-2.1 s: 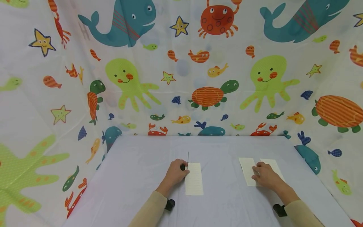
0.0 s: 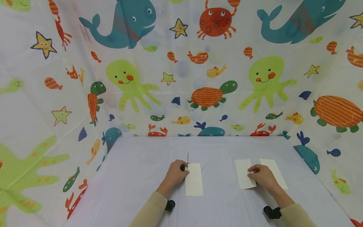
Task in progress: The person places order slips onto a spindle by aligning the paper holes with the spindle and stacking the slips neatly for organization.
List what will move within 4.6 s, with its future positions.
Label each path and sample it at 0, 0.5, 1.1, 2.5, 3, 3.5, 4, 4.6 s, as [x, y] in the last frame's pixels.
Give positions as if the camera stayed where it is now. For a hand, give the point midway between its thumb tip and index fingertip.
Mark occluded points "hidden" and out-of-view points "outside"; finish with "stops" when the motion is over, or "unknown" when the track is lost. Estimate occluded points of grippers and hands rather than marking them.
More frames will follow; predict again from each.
white lined paper slip: [246, 174] [240, 172] [233, 171] [216, 169] [210, 165] [205, 162] [200, 160] [195, 161]
left hand: [184, 170] [185, 170] [184, 170] [184, 170] [184, 170] [183, 169] [180, 159] [180, 148]
right hand: [247, 174] [243, 174] [235, 173] [217, 169] [210, 166] [206, 162] [201, 160] [196, 161]

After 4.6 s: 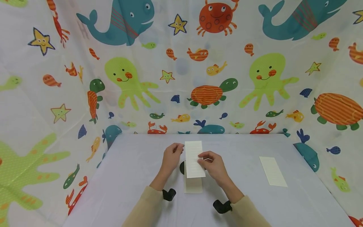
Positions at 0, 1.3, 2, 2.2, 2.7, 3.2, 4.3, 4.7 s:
white lined paper slip: [195, 159] [194, 160] [193, 166] [193, 168] [193, 173] [192, 176] stops
left hand: [180, 145] [183, 147] [182, 155] [182, 157] [182, 161] [182, 164] [184, 167] [185, 168]
right hand: [196, 159] [194, 160] [193, 167] [193, 169] [194, 175] [195, 179] [195, 181] [197, 183]

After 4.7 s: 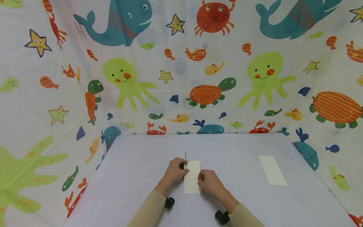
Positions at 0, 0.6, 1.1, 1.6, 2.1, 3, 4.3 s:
right hand: [196, 183] [203, 188] [216, 187] [227, 184] [239, 179] [258, 169] [272, 171]

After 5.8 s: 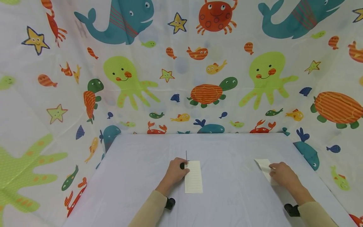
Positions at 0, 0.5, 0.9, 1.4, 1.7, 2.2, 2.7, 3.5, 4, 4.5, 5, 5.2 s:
white lined paper slip: [268, 172] [264, 173] [261, 169] [248, 168] [241, 169] [231, 169] [223, 166] [213, 163] [208, 161] [203, 161] [198, 161] [196, 161]
left hand: [185, 167] [185, 167] [185, 167] [184, 167] [185, 167] [185, 168] [185, 168] [183, 166] [180, 160] [179, 152] [179, 146] [179, 146]
right hand: [269, 172] [265, 171] [261, 168] [247, 168] [239, 168] [231, 167] [223, 163] [213, 160] [206, 159] [200, 159] [195, 159] [193, 160]

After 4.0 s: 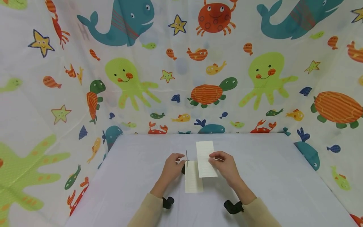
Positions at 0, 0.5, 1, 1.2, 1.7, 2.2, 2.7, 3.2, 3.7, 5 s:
white lined paper slip: [206, 159] [200, 159] [195, 159] [194, 159] [194, 159] [194, 160] [195, 159] [194, 160] [194, 161] [193, 174]
left hand: [181, 159] [179, 152] [180, 146] [179, 146] [182, 147] [182, 147] [183, 147] [184, 148] [183, 150] [182, 162]
right hand: [207, 158] [200, 158] [195, 158] [194, 159] [193, 159] [194, 159] [194, 160] [194, 161] [194, 163] [194, 177]

